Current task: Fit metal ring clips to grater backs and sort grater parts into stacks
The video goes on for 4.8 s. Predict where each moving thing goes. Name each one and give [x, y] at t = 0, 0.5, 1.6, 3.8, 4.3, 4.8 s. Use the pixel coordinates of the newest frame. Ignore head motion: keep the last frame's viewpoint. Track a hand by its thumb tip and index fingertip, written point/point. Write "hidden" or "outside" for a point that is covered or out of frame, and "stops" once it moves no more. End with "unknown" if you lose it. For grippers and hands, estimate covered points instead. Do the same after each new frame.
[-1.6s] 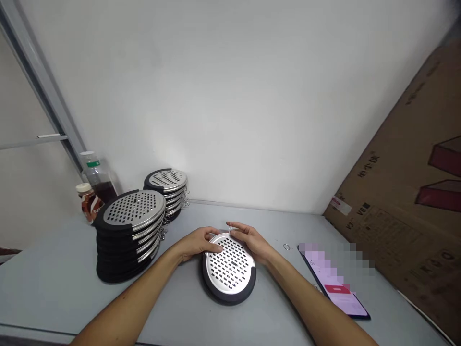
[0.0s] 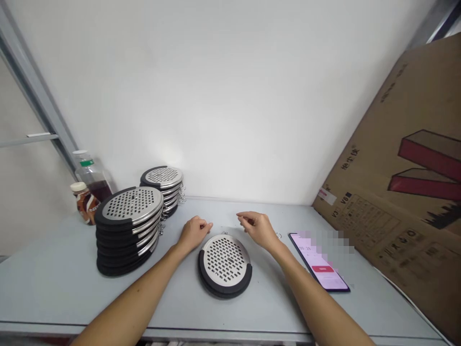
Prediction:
right hand: [241, 218]/[237, 218] [339, 303]/[342, 288] [321, 277]/[327, 262] [333, 295]/[336, 287] [319, 281]/[327, 266] [319, 274]/[335, 257]

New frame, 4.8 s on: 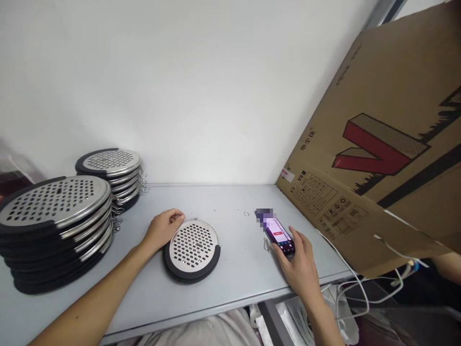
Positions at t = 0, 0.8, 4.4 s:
black round plastic holder: [191, 274] [194, 278] [171, 294]
perforated steel grater lid: [192, 246] [188, 256] [178, 267]
left hand: [184, 217]/[185, 219] [186, 242]/[180, 239] [194, 221]/[184, 162]
right hand: [277, 244]/[289, 227] [190, 220]/[188, 213] [209, 228]/[206, 224]

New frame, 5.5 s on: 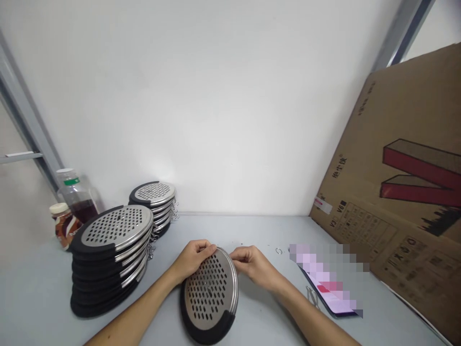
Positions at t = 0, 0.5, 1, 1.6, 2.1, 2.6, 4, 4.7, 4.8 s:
black round plastic holder: [207, 330] [221, 303] [226, 271] [234, 274] [211, 296] [209, 300] [212, 306] [220, 287] [220, 288]
perforated steel grater lid: [210, 289] [219, 271] [222, 241] [220, 262] [217, 266] [217, 270] [219, 273] [247, 235] [247, 235]
left hand: [217, 245]/[212, 258] [214, 240]/[215, 238] [211, 237]/[233, 255] [216, 245]/[228, 246] [216, 245]/[216, 242] [218, 249]/[217, 252] [215, 254]/[217, 252] [218, 257]/[213, 263] [218, 257]/[213, 260]
right hand: [229, 263]/[223, 267] [237, 243]/[236, 252] [245, 243]/[249, 256] [245, 237]/[240, 247] [239, 239]/[233, 252] [282, 271]/[277, 274] [231, 255]/[233, 233] [254, 223]/[252, 222] [254, 223]/[251, 219]

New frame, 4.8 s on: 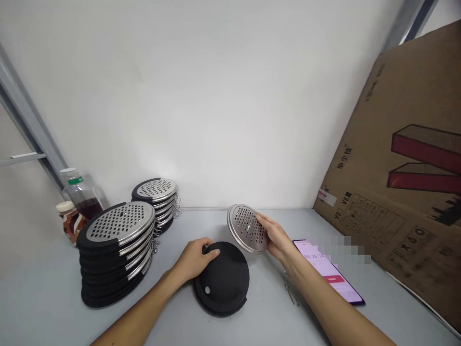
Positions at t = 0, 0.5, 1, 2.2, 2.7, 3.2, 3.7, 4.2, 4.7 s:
black round plastic holder: [223, 279] [220, 268] [225, 288] [230, 304] stops
perforated steel grater lid: [248, 228] [241, 232] [249, 228] [244, 241] [246, 240] [230, 247] [229, 251] [233, 255] [241, 236]
round tin tray with green label: hidden hidden hidden [231, 240] [233, 240] [225, 247] [225, 251] [227, 255] [208, 245]
left hand: [220, 250]/[216, 253] [220, 245]/[227, 238] [230, 277]/[232, 251] [238, 260]/[232, 225] [236, 258]/[233, 226] [223, 239]/[229, 223] [225, 244]/[229, 224] [228, 249]/[229, 222] [200, 220]/[211, 221]
right hand: [255, 216]/[253, 213] [249, 221]/[246, 216] [252, 221]/[249, 222] [246, 226]/[230, 219] [247, 227]/[231, 223] [225, 268]/[234, 216] [225, 275]/[232, 218] [226, 276]/[230, 220] [245, 226]/[241, 214]

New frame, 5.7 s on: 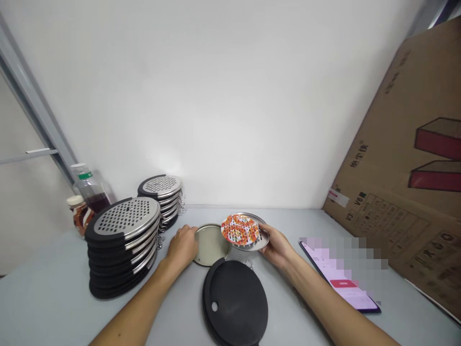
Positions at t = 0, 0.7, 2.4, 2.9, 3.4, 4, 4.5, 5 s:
perforated steel grater lid: [251, 232] [241, 233] [246, 220] stops
round tin tray with green label: [210, 245] [197, 240] hidden [205, 249] stops
orange and white perforated disc: [241, 231] [229, 239] [208, 216] stops
black round plastic holder: [100, 237] [100, 237] [100, 237] [100, 237] [100, 237] [100, 237] [100, 238] [136, 237]
perforated steel grater lid: [126, 216] [126, 216] [126, 216] [126, 216] [126, 216] [126, 216] [127, 215] [165, 208]
left hand: [192, 244]/[202, 233] [235, 260]/[231, 228] unknown
right hand: [256, 224]/[251, 222] [246, 224]/[238, 223] [253, 236]/[260, 215] [251, 234]/[255, 221] [251, 238]/[253, 223] [245, 234]/[242, 230] [246, 235]/[242, 230] [252, 223]/[246, 219]

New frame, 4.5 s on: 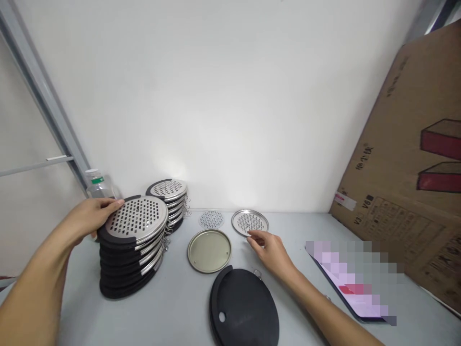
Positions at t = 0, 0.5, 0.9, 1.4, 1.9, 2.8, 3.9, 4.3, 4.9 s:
black round plastic holder: [112, 238] [146, 237] [261, 262] [248, 283] [252, 292] [252, 307] stops
perforated steel grater lid: [137, 217] [172, 210] [265, 237] [261, 248] [267, 244] [279, 236] [259, 235] [266, 227] [260, 229]
round tin tray with blue label: hidden hidden hidden hidden hidden [265, 235] [230, 220] [212, 219] [210, 250]
yellow perforated disc: hidden hidden hidden hidden hidden hidden [250, 234] [266, 221] [259, 223]
left hand: [125, 204]/[118, 205] [152, 183]/[155, 187] [246, 228]/[240, 217] [242, 265]/[231, 237] [240, 288]/[232, 254] [278, 270]/[259, 208] [219, 215]/[232, 209] [202, 215]/[201, 206] [200, 233]/[201, 229]
right hand: [250, 238]/[246, 234] [256, 225]/[250, 222] [266, 230]/[262, 223] [268, 233]/[261, 230] unknown

